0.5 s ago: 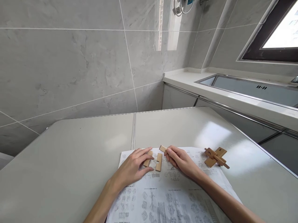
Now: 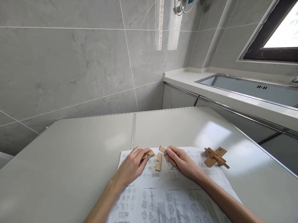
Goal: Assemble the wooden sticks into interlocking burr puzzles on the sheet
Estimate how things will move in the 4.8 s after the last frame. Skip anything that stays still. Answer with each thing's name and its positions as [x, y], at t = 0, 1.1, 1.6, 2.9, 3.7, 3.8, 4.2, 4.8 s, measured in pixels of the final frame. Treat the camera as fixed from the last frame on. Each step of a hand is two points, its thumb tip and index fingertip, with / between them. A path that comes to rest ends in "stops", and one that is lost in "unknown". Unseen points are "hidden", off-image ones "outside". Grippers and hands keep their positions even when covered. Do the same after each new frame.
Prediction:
notched wooden puzzle stick: [165, 151] [162, 151] [163, 156] [158, 161] [157, 157] [155, 155] [152, 153] [152, 153]
notched wooden puzzle stick: [149, 155] [152, 158] [154, 160] [160, 167] [159, 163] [157, 159] [154, 156] [154, 156]
notched wooden puzzle stick: [159, 162] [159, 162] [159, 162] hidden hidden hidden hidden [166, 166]
left hand: [148, 157]/[153, 152] [157, 157]/[156, 155] [155, 152]/[155, 153] [160, 159]/[162, 157] [168, 171]/[160, 153] [166, 165]/[157, 150] [162, 160]/[155, 149] [162, 159]/[154, 148]
right hand: [166, 148]/[167, 160] [165, 153]/[162, 152] [163, 159]/[161, 158] [162, 162]/[162, 160] [164, 158]/[165, 157] [165, 160]/[166, 158] [161, 168]/[160, 158] [162, 165]/[158, 163]

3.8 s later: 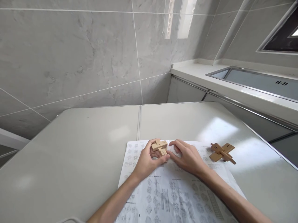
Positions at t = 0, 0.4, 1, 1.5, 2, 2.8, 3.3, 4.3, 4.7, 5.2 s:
notched wooden puzzle stick: [160, 146] [157, 144] [157, 143] [156, 143] [156, 143] [159, 146] [160, 148] stops
notched wooden puzzle stick: [162, 149] [159, 147] [159, 146] [158, 146] [158, 146] [163, 150] [164, 152] stops
notched wooden puzzle stick: hidden hidden [170, 157] [171, 148] [172, 146] [171, 148] [170, 149] stops
left hand: [171, 155]/[162, 142] [168, 151]/[160, 140] [168, 149]/[159, 139] [167, 149]/[159, 139] [167, 149]/[158, 139] [172, 157]/[163, 141] [173, 159]/[166, 143] [175, 161]/[170, 148] [176, 163]/[169, 146] [177, 164]/[167, 143]
right hand: [169, 151]/[170, 149] [165, 158]/[164, 149] [167, 155]/[162, 153] [168, 148]/[167, 145] [168, 150]/[165, 141] [170, 150]/[168, 148] [172, 151]/[166, 148] [169, 155]/[168, 152] [170, 153]/[169, 151] [172, 147]/[167, 149]

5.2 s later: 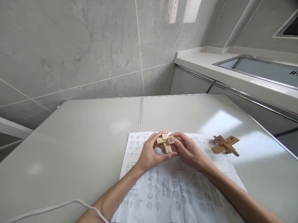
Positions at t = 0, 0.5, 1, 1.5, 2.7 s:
notched wooden puzzle stick: [162, 141] [162, 140] [164, 142] [163, 141] [179, 128]
notched wooden puzzle stick: [167, 144] [165, 143] [167, 145] [167, 145] [177, 129]
notched wooden puzzle stick: [170, 141] [169, 141] [170, 142] [169, 142] [179, 131]
left hand: [178, 155]/[169, 134] [177, 152]/[168, 133] [177, 154]/[170, 135] [178, 155]/[169, 134] [173, 147]/[170, 138]
right hand: [173, 139]/[168, 140] [172, 140]/[164, 138] [172, 143]/[165, 137] [172, 140]/[166, 138] [181, 130]/[180, 137]

